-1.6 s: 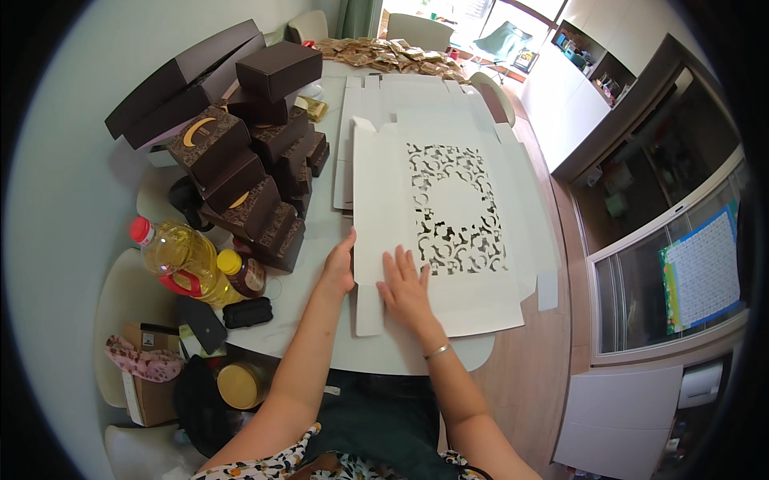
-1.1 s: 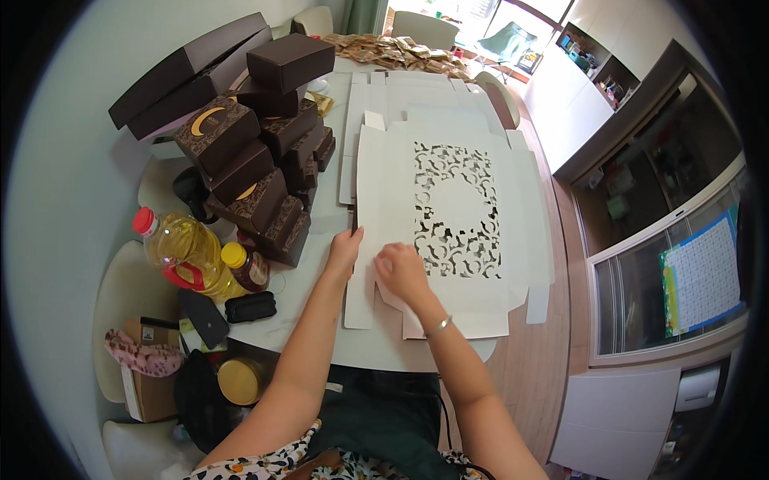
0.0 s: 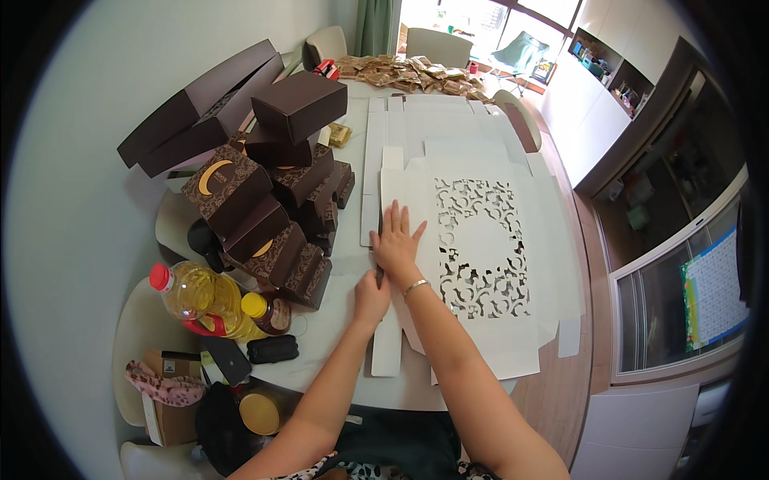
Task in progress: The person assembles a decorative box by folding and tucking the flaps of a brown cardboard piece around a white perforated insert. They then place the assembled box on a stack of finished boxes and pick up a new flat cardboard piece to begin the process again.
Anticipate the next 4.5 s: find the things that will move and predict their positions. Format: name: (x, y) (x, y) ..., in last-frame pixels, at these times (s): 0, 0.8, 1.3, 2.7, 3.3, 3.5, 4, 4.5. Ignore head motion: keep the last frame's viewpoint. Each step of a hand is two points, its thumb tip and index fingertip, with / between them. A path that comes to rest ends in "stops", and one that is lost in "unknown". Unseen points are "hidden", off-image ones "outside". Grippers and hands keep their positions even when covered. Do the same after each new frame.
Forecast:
left hand: (387, 278)/(379, 278) (400, 285)/(378, 255) (400, 287)/(381, 257) (393, 269)/(386, 267) (424, 305)/(420, 268) (426, 306)/(422, 269) (426, 306)/(422, 272) (427, 283)/(418, 251)
right hand: (376, 231)/(387, 205) (370, 213)/(386, 192) (362, 202)/(384, 177) (381, 234)/(388, 229) (416, 232)/(422, 235) (415, 226)/(425, 231) (421, 196)/(426, 206) (423, 184)/(427, 187)

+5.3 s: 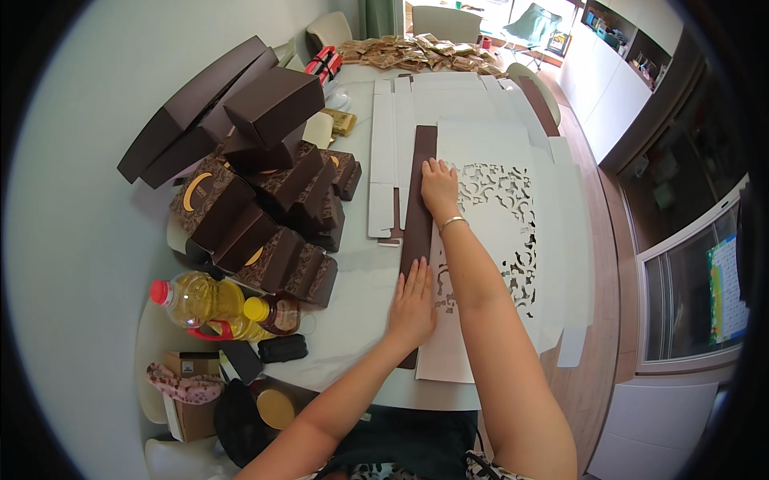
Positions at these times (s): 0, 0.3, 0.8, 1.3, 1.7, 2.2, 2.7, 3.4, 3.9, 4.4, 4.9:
white and brown cardboard box blank with cut-out pattern: (493, 233) (489, 233) (491, 234) (492, 234) (491, 234) (488, 233) (479, 221) (479, 212) (480, 212) (478, 214) (473, 206)
left hand: (435, 305)/(427, 267) (452, 307)/(428, 269) (452, 312)/(429, 274) (450, 311)/(429, 274) (450, 317)/(429, 277) (427, 300)/(424, 280) (402, 246)/(398, 230) unknown
right hand: (428, 174)/(428, 161) (410, 208)/(421, 182) (408, 229)/(424, 198) (401, 216)/(431, 181) (399, 195)/(429, 166) (420, 255)/(425, 225) (416, 237)/(421, 210) (414, 228)/(417, 205) (416, 234)/(419, 209) (570, 282)/(587, 275) (566, 251)/(571, 238)

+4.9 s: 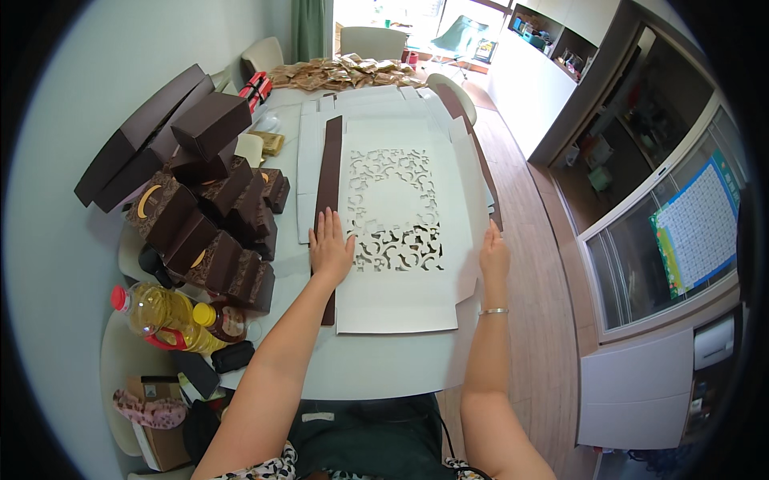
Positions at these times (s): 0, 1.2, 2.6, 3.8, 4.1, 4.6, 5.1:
right hand: (487, 233)/(492, 221) (487, 214)/(475, 226) (483, 155)/(479, 171) (477, 221)/(484, 235) (484, 210)/(483, 206) (459, 217)/(465, 200) (446, 223)/(452, 202)

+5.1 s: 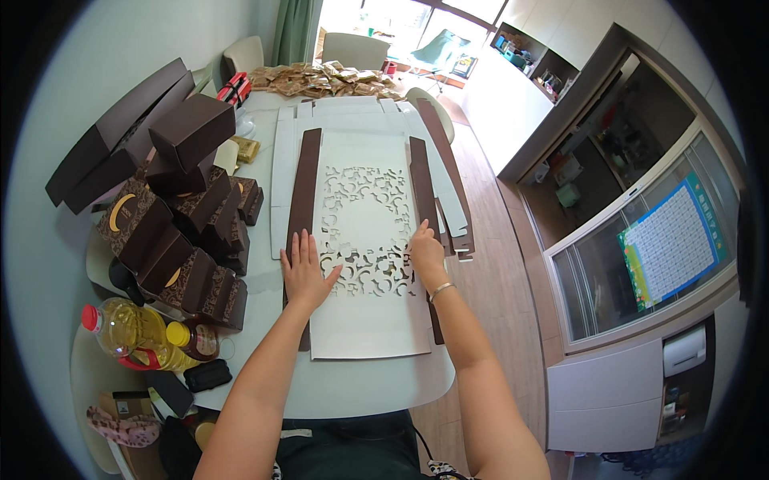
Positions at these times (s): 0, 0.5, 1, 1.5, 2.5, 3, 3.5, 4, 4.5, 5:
right hand: (421, 240)/(429, 219) (416, 212)/(425, 206) (417, 197)/(420, 176) (410, 196)/(415, 177) (411, 213)/(418, 192) (409, 220)/(415, 199) (409, 219)/(415, 195) (410, 214)/(420, 202) (417, 193)/(422, 178) (413, 196)/(420, 183)

